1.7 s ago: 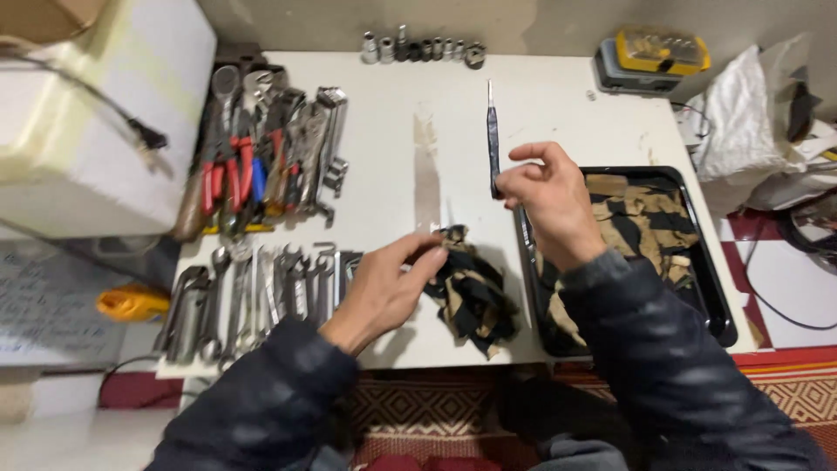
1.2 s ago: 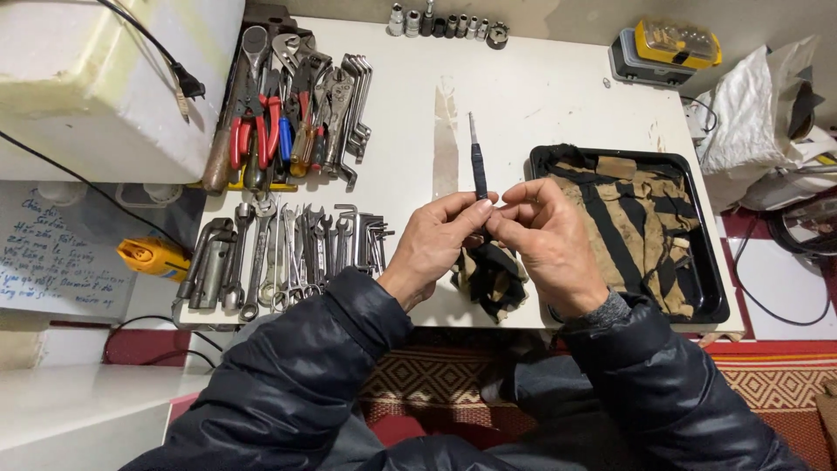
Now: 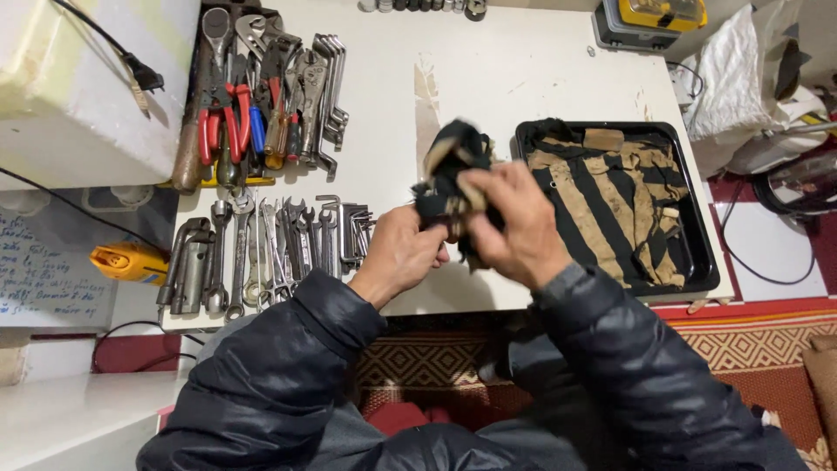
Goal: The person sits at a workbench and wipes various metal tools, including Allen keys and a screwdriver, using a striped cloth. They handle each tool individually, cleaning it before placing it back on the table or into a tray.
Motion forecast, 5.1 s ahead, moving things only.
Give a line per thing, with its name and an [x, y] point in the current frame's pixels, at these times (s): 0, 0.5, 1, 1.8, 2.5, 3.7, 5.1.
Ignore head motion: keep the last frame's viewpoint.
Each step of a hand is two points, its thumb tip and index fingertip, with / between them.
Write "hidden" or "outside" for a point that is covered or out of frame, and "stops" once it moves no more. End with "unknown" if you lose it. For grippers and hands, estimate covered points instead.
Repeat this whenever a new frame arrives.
black-handled metal tweezers: hidden [464, 195] [474, 203] [478, 205] [474, 206] [478, 211] [446, 217]
black and tan striped rag: [455, 177] [514, 154] [515, 156] [555, 158] [527, 164] [530, 174] [492, 182]
left hand: [447, 221]/[456, 228] [449, 227]/[456, 210] [456, 234]/[456, 208] [459, 235]/[464, 213] [456, 233]/[471, 226] [457, 227]/[473, 205] [440, 203]/[458, 205]
right hand: [477, 204]/[468, 174] [521, 164]/[522, 138] [534, 138]/[556, 123] [581, 142]/[582, 128] [527, 189]/[539, 137] [540, 154]/[548, 134] [494, 186]/[507, 158]

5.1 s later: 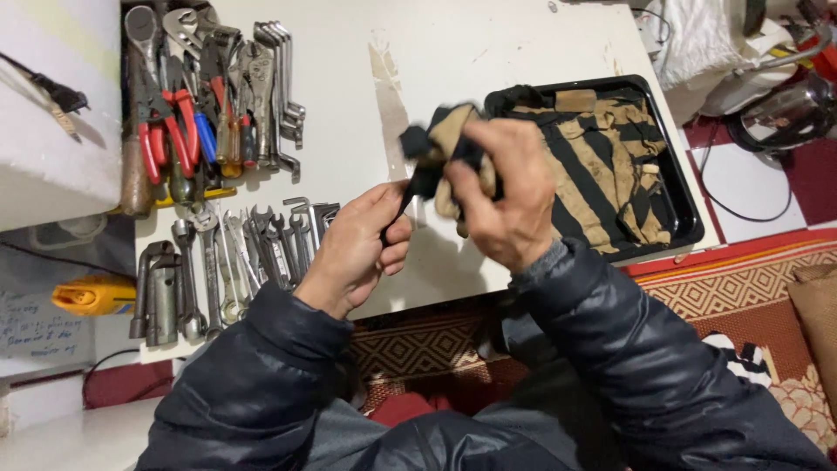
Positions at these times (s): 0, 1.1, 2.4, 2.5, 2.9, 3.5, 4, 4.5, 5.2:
black-handled metal tweezers: [405, 200] [434, 193] [431, 182] [425, 179] [423, 184] [421, 191] [426, 176] stops
black and tan striped rag: [447, 157] [461, 175] [475, 160] [486, 154] [453, 190] [465, 194] [501, 144] [462, 172] [475, 148]
left hand: [396, 186]/[417, 186] [427, 197]/[444, 200] [417, 196]/[428, 176] [407, 195]/[426, 176] [416, 200]/[431, 189] [419, 201]/[437, 194] [404, 182]/[427, 175] [422, 176]/[440, 165] [413, 172]/[442, 191]
right hand: [448, 161]/[457, 129] [461, 136]/[466, 127] [474, 128]/[488, 118] [501, 119]/[499, 98] [440, 182]/[450, 160] [460, 183]/[460, 179] [499, 107]/[500, 100] [464, 128]/[468, 126] [479, 90]/[479, 81]

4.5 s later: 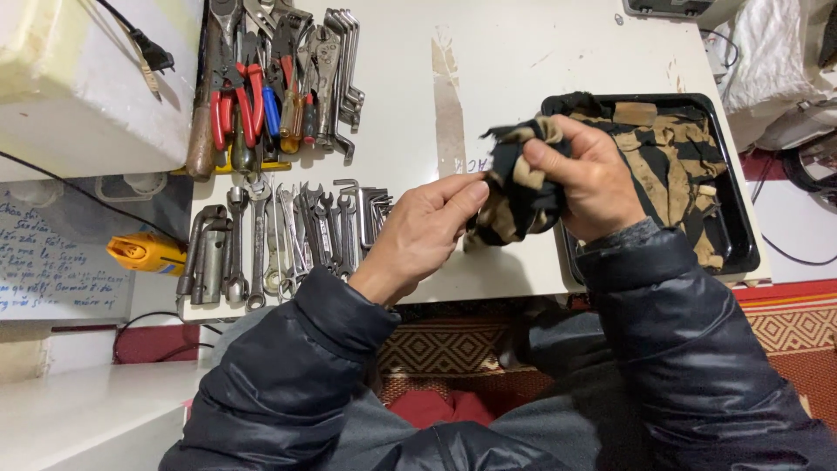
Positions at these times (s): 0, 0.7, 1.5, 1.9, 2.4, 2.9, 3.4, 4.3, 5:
black-handled metal tweezers: [483, 181] [486, 179] [493, 171] [498, 174] [497, 168] [497, 171] [467, 156] [477, 153] [483, 156]
black and tan striped rag: [518, 183] [535, 161] [542, 159] [539, 163] [527, 171] [534, 169] [528, 184] [488, 230] [489, 215]
left hand: [480, 182]/[496, 174] [469, 178]/[495, 200] [476, 178]/[496, 204] [482, 181]/[498, 207] [489, 184]/[502, 196] [485, 186]/[496, 187] [471, 169]/[479, 162] [473, 169]/[477, 167] [468, 175]/[482, 161]
right hand: [527, 140]/[531, 138] [549, 104]/[549, 95] [569, 112]/[569, 103] [565, 106]/[564, 105] [525, 140]/[535, 130] [547, 126]/[545, 139] [558, 129]/[540, 145] [468, 224]/[480, 202] [479, 181]/[479, 173]

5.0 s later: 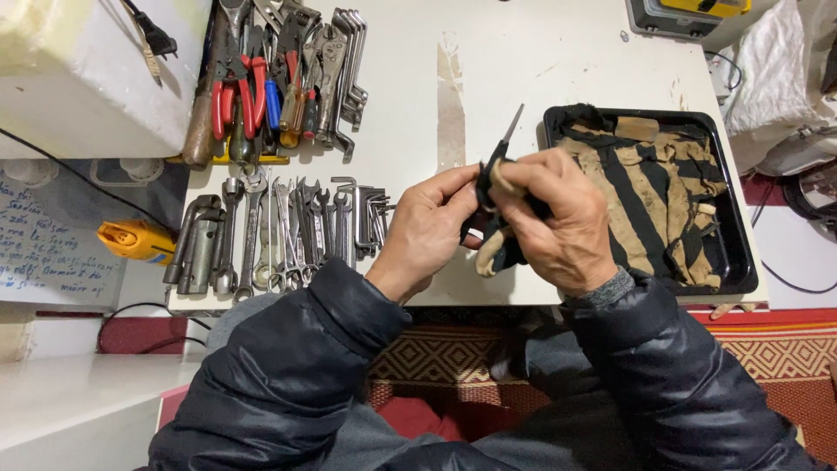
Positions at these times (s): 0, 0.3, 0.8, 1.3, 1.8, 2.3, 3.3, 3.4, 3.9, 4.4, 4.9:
black-handled metal tweezers: [496, 162] [498, 167] [498, 161] [504, 187] [505, 191] [508, 194] [512, 188] [505, 189] [515, 179] [525, 180] [525, 183]
black and tan striped rag: [500, 220] [510, 211] [504, 224] [515, 205] [520, 204] [523, 207] [531, 208] [522, 209] [545, 188] [551, 181] [544, 189]
left hand: [480, 180]/[494, 167] [484, 188]/[498, 167] [487, 187]/[496, 163] [497, 198]/[501, 173] [499, 202]/[502, 174] [504, 207]/[505, 184] [499, 211]/[506, 205] [496, 205]/[500, 199] [498, 205]/[505, 200] [499, 214]/[507, 209] [502, 216]/[511, 208]
right hand: [491, 186]/[492, 178] [506, 171]/[504, 161] [487, 204]/[490, 179] [517, 168]/[514, 148] [525, 162]/[523, 144] [525, 170]/[525, 153] [529, 163]/[528, 148] [518, 171]/[519, 154] [553, 150]/[550, 129] [571, 130]/[565, 117] [549, 134]/[549, 126]

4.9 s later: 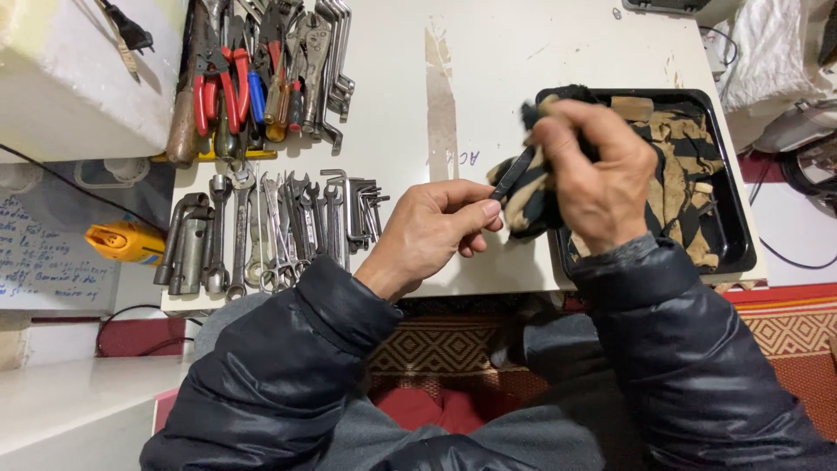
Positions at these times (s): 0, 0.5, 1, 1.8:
black and tan striped rag: [534, 177] [534, 199] [528, 209] [548, 183]
left hand: [492, 206]/[501, 198] [494, 206]/[503, 198] [497, 190]/[506, 191] [492, 197]/[509, 218]
right hand: [537, 120]/[537, 111] [553, 138]/[543, 136] [533, 143]/[534, 153] [604, 100]/[589, 132]

